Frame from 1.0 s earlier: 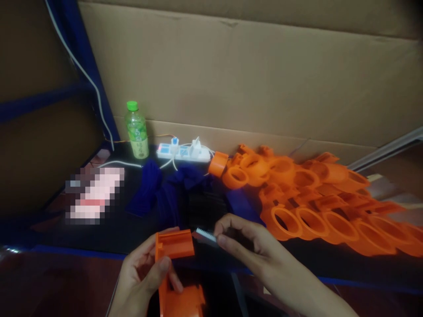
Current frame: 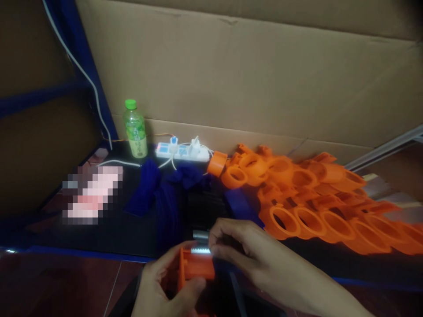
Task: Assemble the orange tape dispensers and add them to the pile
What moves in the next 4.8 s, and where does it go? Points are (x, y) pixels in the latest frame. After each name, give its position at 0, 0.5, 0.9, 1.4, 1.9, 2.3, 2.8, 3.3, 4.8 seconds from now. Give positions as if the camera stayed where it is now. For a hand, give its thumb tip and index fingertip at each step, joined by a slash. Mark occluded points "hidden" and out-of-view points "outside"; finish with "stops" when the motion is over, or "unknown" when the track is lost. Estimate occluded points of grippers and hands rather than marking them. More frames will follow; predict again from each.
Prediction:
orange tape dispenser body: (194, 277) (192, 275) (176, 278) (180, 276) (184, 289) (175, 290) (159, 283) (158, 281) (169, 286)
serrated metal blade: (201, 251) (188, 248) (168, 230) (170, 228) (169, 235) (170, 230) (152, 227) (149, 224) (154, 226)
black plastic insert: hidden hidden hidden hidden (176, 244) (167, 240) (155, 236) (152, 232) (158, 233)
small blue end cap: hidden hidden hidden hidden hidden hidden hidden (191, 178) (173, 237)
left hand: (204, 272)/(199, 244) (199, 263)/(195, 240) (171, 245)/(172, 226) (175, 249)/(181, 233) (184, 252)/(184, 231) (172, 238)/(172, 225) (150, 231)/(158, 244) (148, 228)/(157, 241) (157, 230)/(163, 227)
right hand: (216, 241)/(212, 248) (204, 238)/(202, 246) (200, 205)/(196, 193) (202, 203)/(196, 196) (194, 246)/(174, 235) (190, 259)/(162, 249) (201, 177)/(188, 174) (195, 174)/(187, 172) (184, 247)/(174, 233)

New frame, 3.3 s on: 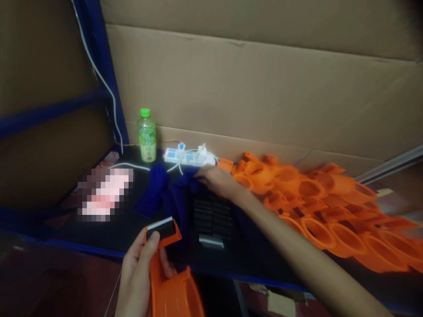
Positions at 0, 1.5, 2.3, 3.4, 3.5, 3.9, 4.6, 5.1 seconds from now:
orange tape dispenser body: (169, 277) (178, 283) (180, 284) (170, 284) (169, 285) (173, 291) (209, 297) (198, 289)
serrated metal blade: (160, 223) (165, 226) (165, 228) (167, 235) (167, 236) (172, 236) hidden hidden
black plastic insert: (163, 231) (168, 233) (169, 236) (170, 243) (170, 244) (175, 245) hidden hidden
small blue end cap: (198, 183) (184, 235) (183, 233) (181, 247) (181, 249) (188, 250) (195, 269) (177, 256)
left hand: (160, 227)/(167, 240) (168, 229)/(173, 228) (167, 230)/(173, 228) (174, 243)/(173, 234) (173, 244)/(172, 234) (177, 240)/(179, 229) (197, 264)/(192, 230) (168, 244)/(178, 222)
right hand: (202, 179)/(194, 177) (194, 246)/(185, 232) (191, 243)/(186, 238) (196, 263)/(181, 258) (196, 268)/(180, 260) (201, 262)/(192, 251) (224, 287)/(211, 269) (256, 205)/(260, 204)

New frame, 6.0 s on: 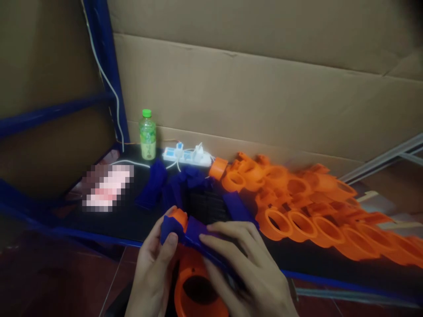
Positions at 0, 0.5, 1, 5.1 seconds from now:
orange tape dispenser body: (195, 271) (204, 287) (197, 283) hidden
small blue end cap: (171, 231) (179, 241) (172, 251) hidden
blue plastic guard plate: (204, 242) (215, 258) (206, 255) hidden
left hand: (174, 226)/(170, 206) (182, 236)/(175, 210) (190, 249)/(175, 212) (255, 239)/(245, 218)
right hand: (214, 254)/(203, 237) (216, 270)/(212, 253) (206, 269)/(205, 249) (279, 224)/(273, 228)

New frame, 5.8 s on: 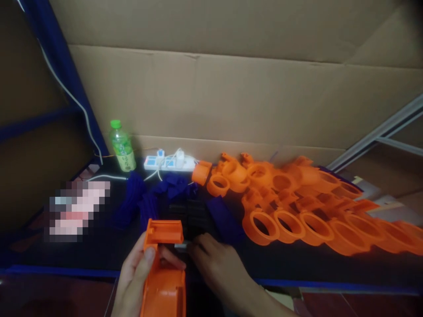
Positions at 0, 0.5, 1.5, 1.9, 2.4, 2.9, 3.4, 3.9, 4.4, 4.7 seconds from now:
orange tape dispenser body: (163, 275) (170, 285) outside outside outside outside outside outside outside outside
serrated metal blade: hidden (195, 245) (216, 266) (200, 261) (198, 256) (188, 248) (180, 248) (186, 254) (180, 252) (180, 255)
black plastic insert: hidden hidden hidden hidden hidden (195, 213) (205, 248) (188, 269) (183, 262) (184, 265)
left hand: (157, 240)/(167, 241) (167, 248)/(176, 238) (184, 278)/(191, 262) (194, 278)/(198, 255) (193, 278)/(198, 256) (183, 268)/(189, 254) (184, 266)/(188, 254) (188, 270)/(192, 254) (178, 262)/(187, 253) (178, 265)/(190, 259)
right hand: (199, 253)/(193, 254) (200, 240)/(202, 244) (225, 266)/(233, 274) (207, 263)/(214, 267) (194, 240)/(198, 240) (199, 218)/(196, 209) (217, 253)/(208, 240) (209, 273)/(193, 258) (193, 242)/(181, 227) (176, 194)/(166, 189)

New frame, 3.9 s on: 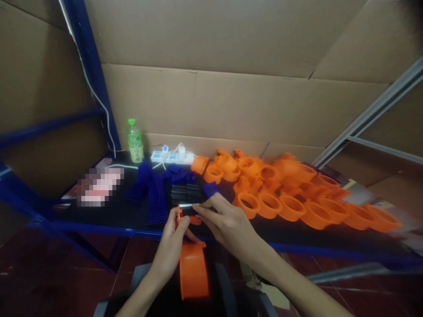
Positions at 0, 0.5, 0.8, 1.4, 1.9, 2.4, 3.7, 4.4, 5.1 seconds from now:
orange tape dispenser body: (192, 255) (188, 259) (188, 261) (183, 256) (185, 248) (187, 257) (204, 266) (203, 250) (208, 255)
serrated metal blade: (187, 206) (183, 204) (183, 206) (178, 201) (167, 198) (171, 202) hidden hidden hidden
black plastic insert: (188, 212) (185, 210) (186, 212) (180, 207) (170, 204) (176, 207) hidden hidden hidden
small blue end cap: hidden hidden hidden (174, 175) (184, 187) (185, 205) (189, 217) (178, 215) (182, 222)
blue plastic guard plate: (216, 192) (216, 192) (216, 192) (216, 192) (216, 192) (216, 192) (213, 197) (202, 212) (207, 231)
left hand: (188, 213)/(191, 209) (182, 207)/(188, 208) (182, 208)/(190, 211) (175, 205)/(185, 208) (167, 203)/(180, 202) (174, 205)/(176, 205) (194, 215)/(193, 207) (181, 210)/(184, 199) (186, 218)/(182, 199)
right hand: (203, 213)/(192, 206) (192, 191)/(184, 184) (179, 176)/(171, 171) (178, 176)/(173, 174) (191, 191)/(185, 186) (196, 215)/(186, 205) (221, 189)/(222, 186) (210, 216)/(213, 211) (212, 238)/(215, 228)

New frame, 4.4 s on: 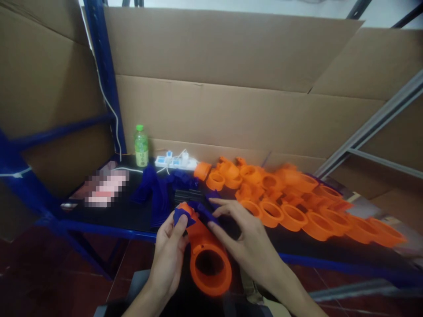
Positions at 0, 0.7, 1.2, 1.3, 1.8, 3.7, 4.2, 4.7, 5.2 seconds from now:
orange tape dispenser body: (206, 253) (212, 259) (217, 265) (218, 265) (223, 257) hidden hidden hidden (342, 186)
serrated metal blade: hidden hidden (194, 222) (194, 224) (201, 240) hidden hidden hidden hidden
small blue end cap: (182, 218) (186, 225) (197, 244) (197, 246) (204, 264) hidden hidden hidden hidden
blue plastic guard plate: (206, 215) (212, 233) (231, 256) (231, 258) (237, 264) hidden (326, 171) stops
orange tape dispenser body: hidden hidden (303, 179) (303, 179) (303, 179) (303, 179) (275, 197) (248, 216) (222, 233)
left hand: (186, 213)/(188, 203) (191, 221)/(186, 203) (214, 248)/(200, 211) (215, 251)/(202, 212) (226, 274)/(210, 219) (214, 252)/(222, 253) (214, 250)/(224, 254) (217, 250)/(227, 251) (199, 222)/(202, 207)
right hand: (213, 220)/(216, 216) (215, 242)/(218, 231) (215, 229)/(214, 226) (215, 231)/(212, 226) (220, 234)/(217, 231) unknown

